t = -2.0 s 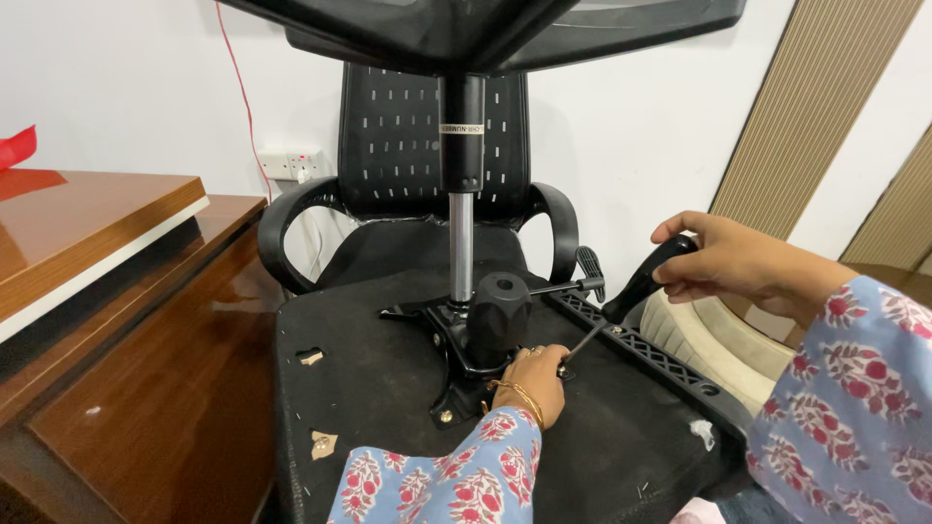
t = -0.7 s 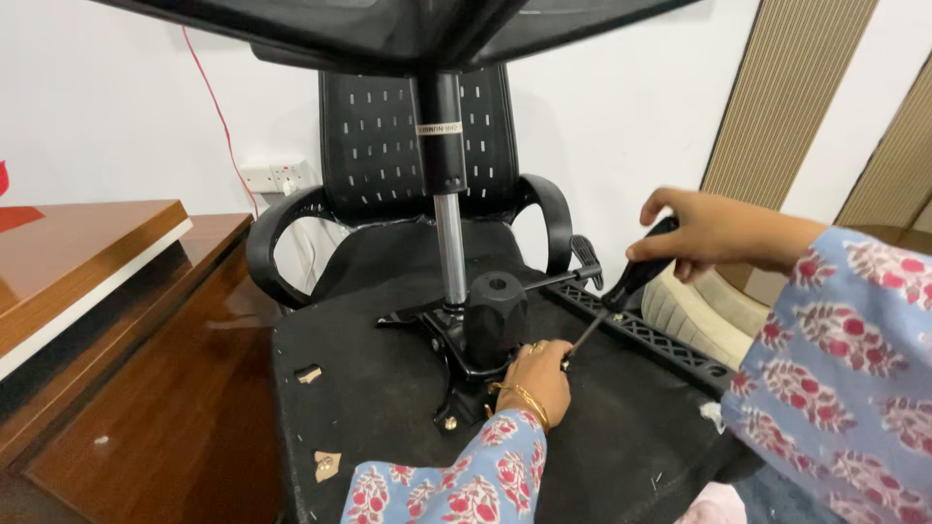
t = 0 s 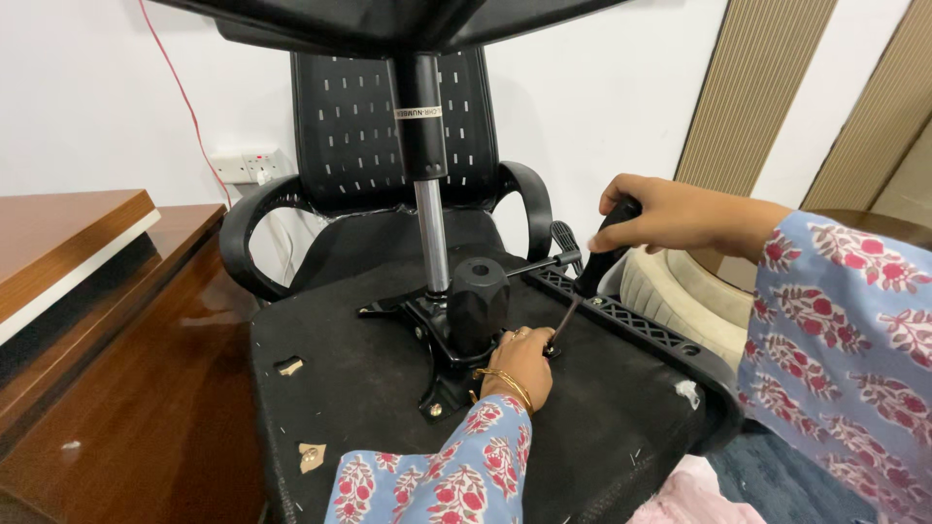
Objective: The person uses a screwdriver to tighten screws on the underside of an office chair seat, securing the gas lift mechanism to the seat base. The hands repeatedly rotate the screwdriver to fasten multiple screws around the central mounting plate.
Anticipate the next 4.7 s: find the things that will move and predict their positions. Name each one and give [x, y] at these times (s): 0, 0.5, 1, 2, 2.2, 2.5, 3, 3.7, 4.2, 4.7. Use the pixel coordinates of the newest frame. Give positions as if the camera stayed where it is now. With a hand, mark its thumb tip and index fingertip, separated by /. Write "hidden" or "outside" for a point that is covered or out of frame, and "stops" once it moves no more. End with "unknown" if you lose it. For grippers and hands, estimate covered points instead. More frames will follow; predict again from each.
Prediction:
right hand: [597, 243]/[604, 223] [591, 232]/[612, 208] [595, 230]/[616, 217] [595, 209]/[599, 200] [593, 228]/[619, 209] [595, 224]/[606, 202] [599, 230]/[619, 210] [592, 221]/[605, 201] [613, 219]/[619, 192] [602, 235]/[613, 224]

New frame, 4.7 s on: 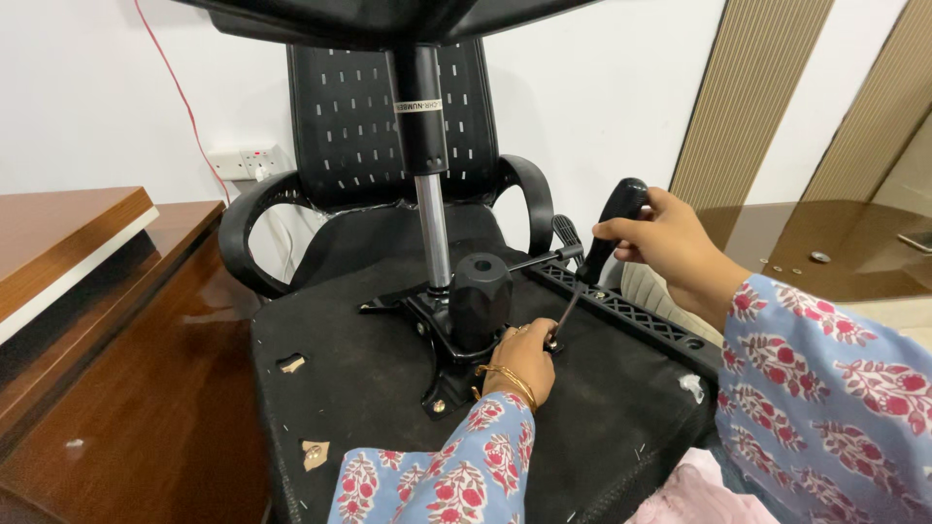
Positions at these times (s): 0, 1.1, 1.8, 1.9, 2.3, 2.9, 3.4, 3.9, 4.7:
black-handled screwdriver: [594, 262] [597, 335] [594, 334] [595, 333] [594, 333] [593, 331] [593, 329] [589, 309] [550, 284]
metal screw: [553, 344] hidden [557, 337] [558, 336] [565, 347] [567, 367] hidden hidden [522, 376]
left hand: [542, 352]/[552, 329] [572, 335]/[553, 331] [564, 342]/[562, 341] [563, 339]/[563, 338] [572, 348]/[575, 343] [575, 376]/[576, 371] [546, 367]/[548, 367] [528, 376]/[528, 369] [465, 361]/[471, 348]
right hand: [603, 228]/[613, 216] [603, 355]/[621, 330] [602, 356]/[619, 339] [602, 356]/[619, 337] [602, 353]/[618, 335] [602, 353]/[617, 335] [601, 351]/[617, 335] [592, 320]/[612, 293] [555, 248]/[592, 212]

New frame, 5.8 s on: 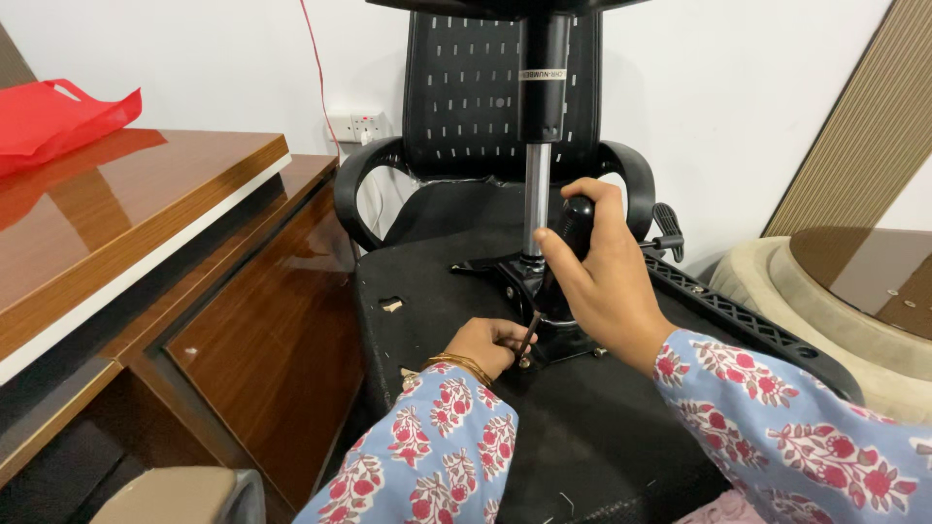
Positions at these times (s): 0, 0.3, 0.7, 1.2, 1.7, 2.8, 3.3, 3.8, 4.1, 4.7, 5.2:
black-handled screwdriver: [553, 277] [551, 283] [529, 273] [510, 278] [512, 280] [530, 270] [506, 270] [510, 275] [519, 275] [523, 283] [511, 277]
left hand: [506, 355]/[531, 338] [503, 353]/[532, 336] [519, 351]/[528, 338] [528, 350]/[517, 344] [534, 358]/[515, 350] [569, 282]/[559, 300] [541, 272]/[536, 283] [553, 280]/[548, 299] [555, 297]/[554, 297] [523, 367]/[526, 358] [529, 367]/[519, 358]
right hand: [546, 232]/[572, 194] [539, 231]/[566, 187] [507, 246]/[512, 186] [491, 257]/[495, 211] [484, 243]/[492, 236] [494, 225]/[511, 233] [468, 230]/[478, 222] [471, 229]/[482, 234] [488, 231]/[495, 242] [499, 235]/[501, 243] [482, 238]/[500, 220]

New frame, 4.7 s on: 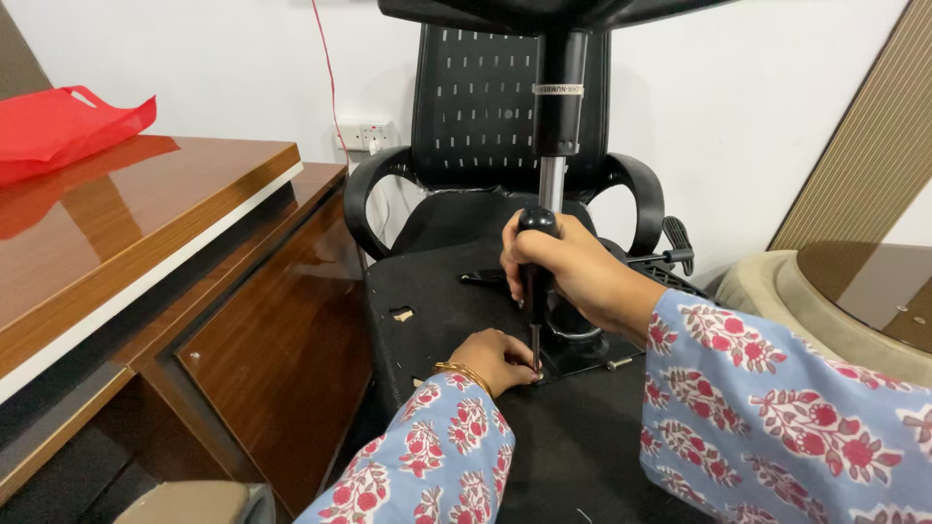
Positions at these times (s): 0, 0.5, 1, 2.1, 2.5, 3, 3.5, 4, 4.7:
black-handled screwdriver: [536, 294] [523, 287] [506, 281] [611, 300] [653, 331] [646, 364] [595, 309] [567, 268] [538, 284]
left hand: [532, 377]/[535, 367] [538, 377]/[528, 367] [545, 376]/[526, 368] [527, 376]/[523, 369] [531, 376]/[521, 372] [533, 376]/[519, 366] [521, 370]/[513, 363] [514, 345]/[523, 346] [526, 365]/[534, 355]
right hand: [512, 245]/[514, 254] [494, 249]/[512, 231] [479, 272]/[485, 236] [646, 239]/[638, 253] [706, 269]/[705, 289] [688, 296]/[694, 314] [622, 227]/[621, 242] [561, 190]/[584, 201] [513, 230]/[536, 217]

